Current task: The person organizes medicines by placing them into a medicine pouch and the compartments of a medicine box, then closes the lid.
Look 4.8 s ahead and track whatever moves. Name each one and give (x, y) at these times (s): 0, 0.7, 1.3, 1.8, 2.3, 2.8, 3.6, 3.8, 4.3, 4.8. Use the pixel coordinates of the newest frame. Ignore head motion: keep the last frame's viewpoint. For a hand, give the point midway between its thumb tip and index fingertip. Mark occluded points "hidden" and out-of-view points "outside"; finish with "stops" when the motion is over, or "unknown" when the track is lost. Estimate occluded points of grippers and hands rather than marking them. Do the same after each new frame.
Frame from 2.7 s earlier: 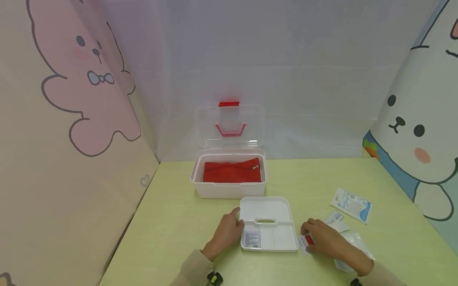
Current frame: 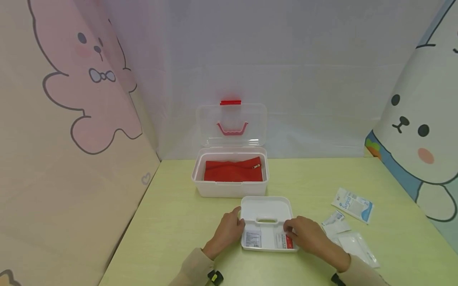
plain white bandage strip: (338, 228) (338, 228) (338, 228) (338, 228) (335, 228) (333, 224) (335, 216) (331, 210) (311, 202) (285, 215)
right hand: (285, 234) (306, 214) (339, 212) (343, 223) (342, 224) (341, 224) (339, 212) (333, 205) (312, 198) (284, 208)

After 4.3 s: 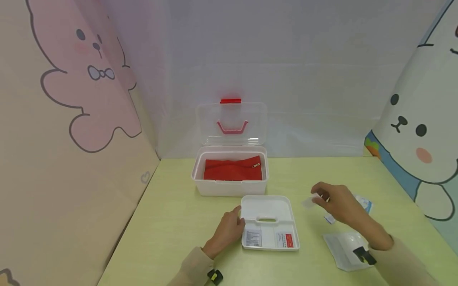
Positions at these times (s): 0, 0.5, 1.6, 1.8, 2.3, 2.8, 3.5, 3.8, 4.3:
plain white bandage strip: (311, 201) (285, 214) (269, 234) stops
right hand: (312, 197) (284, 206) (266, 223) (266, 224) (267, 223) (288, 209) (330, 206) (330, 212) (327, 216)

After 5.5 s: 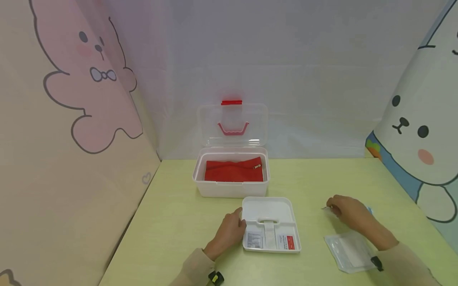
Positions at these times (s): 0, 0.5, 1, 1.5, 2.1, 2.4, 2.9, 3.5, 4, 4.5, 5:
blue-printed bandage strip: (328, 211) (317, 201) (296, 207) (277, 227) (271, 236) stops
blue and white packet: (369, 210) (369, 210) (369, 210) (369, 210) (369, 210) (369, 210) (369, 210) (369, 210) (369, 210) (369, 210) (340, 206)
right hand: (329, 208) (317, 198) (299, 201) (279, 219) (272, 228) (272, 228) (271, 228) (279, 220) (305, 205) (330, 204) (337, 209)

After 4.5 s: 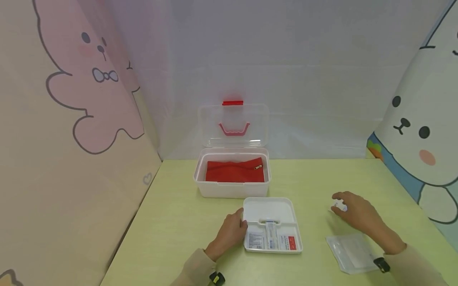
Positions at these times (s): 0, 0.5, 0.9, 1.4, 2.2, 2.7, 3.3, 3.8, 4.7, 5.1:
blue and white packet: (341, 206) (342, 207) (342, 207) (342, 205) (338, 195) (318, 188) (286, 192) (268, 209) (270, 212) (272, 210)
right hand: (331, 204) (338, 210) (340, 213) (340, 213) (342, 193) (323, 188) (290, 195) (270, 209) (265, 215) (264, 217)

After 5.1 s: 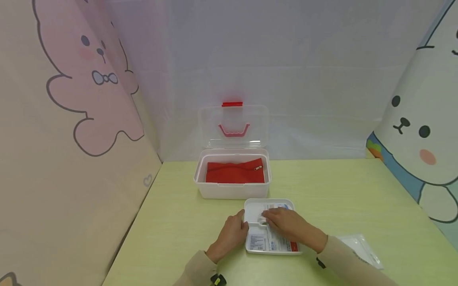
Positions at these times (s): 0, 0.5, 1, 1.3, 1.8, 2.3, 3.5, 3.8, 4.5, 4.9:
clear-backed gauze packet: (359, 249) (359, 249) (359, 249) (359, 249) (359, 249) (355, 254) (353, 243) (343, 227) (318, 206) (299, 201)
right hand: (264, 218) (265, 215) (285, 209) (308, 213) (329, 228) (343, 242) (346, 230) (340, 218) (320, 201) (303, 199)

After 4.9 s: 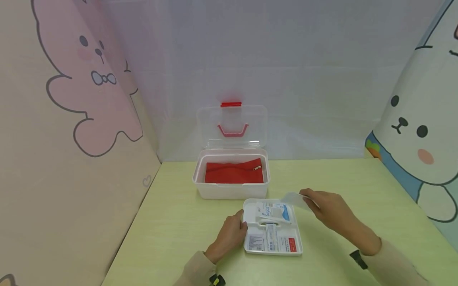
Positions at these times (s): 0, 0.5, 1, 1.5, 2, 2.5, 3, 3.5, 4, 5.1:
small red and white packet: (288, 244) (288, 244) (288, 244) (288, 244) (288, 244) (288, 244) (288, 244) (288, 244) (288, 244) (296, 239)
blue-printed bandage strip: (272, 238) (272, 238) (272, 238) (272, 238) (272, 238) (272, 238) (272, 238) (272, 238) (272, 238) (281, 240)
clear-backed gauze packet: (297, 201) (272, 207) (268, 210) (267, 209) (269, 209) (268, 209) (274, 211) (274, 211) (274, 211) (271, 214)
left hand: (244, 216) (244, 216) (244, 216) (244, 216) (244, 216) (244, 216) (244, 216) (244, 222) (244, 226) (250, 243)
right hand: (301, 198) (277, 205) (270, 210) (266, 212) (266, 216) (267, 213) (293, 211) (297, 226) (299, 230) (297, 220)

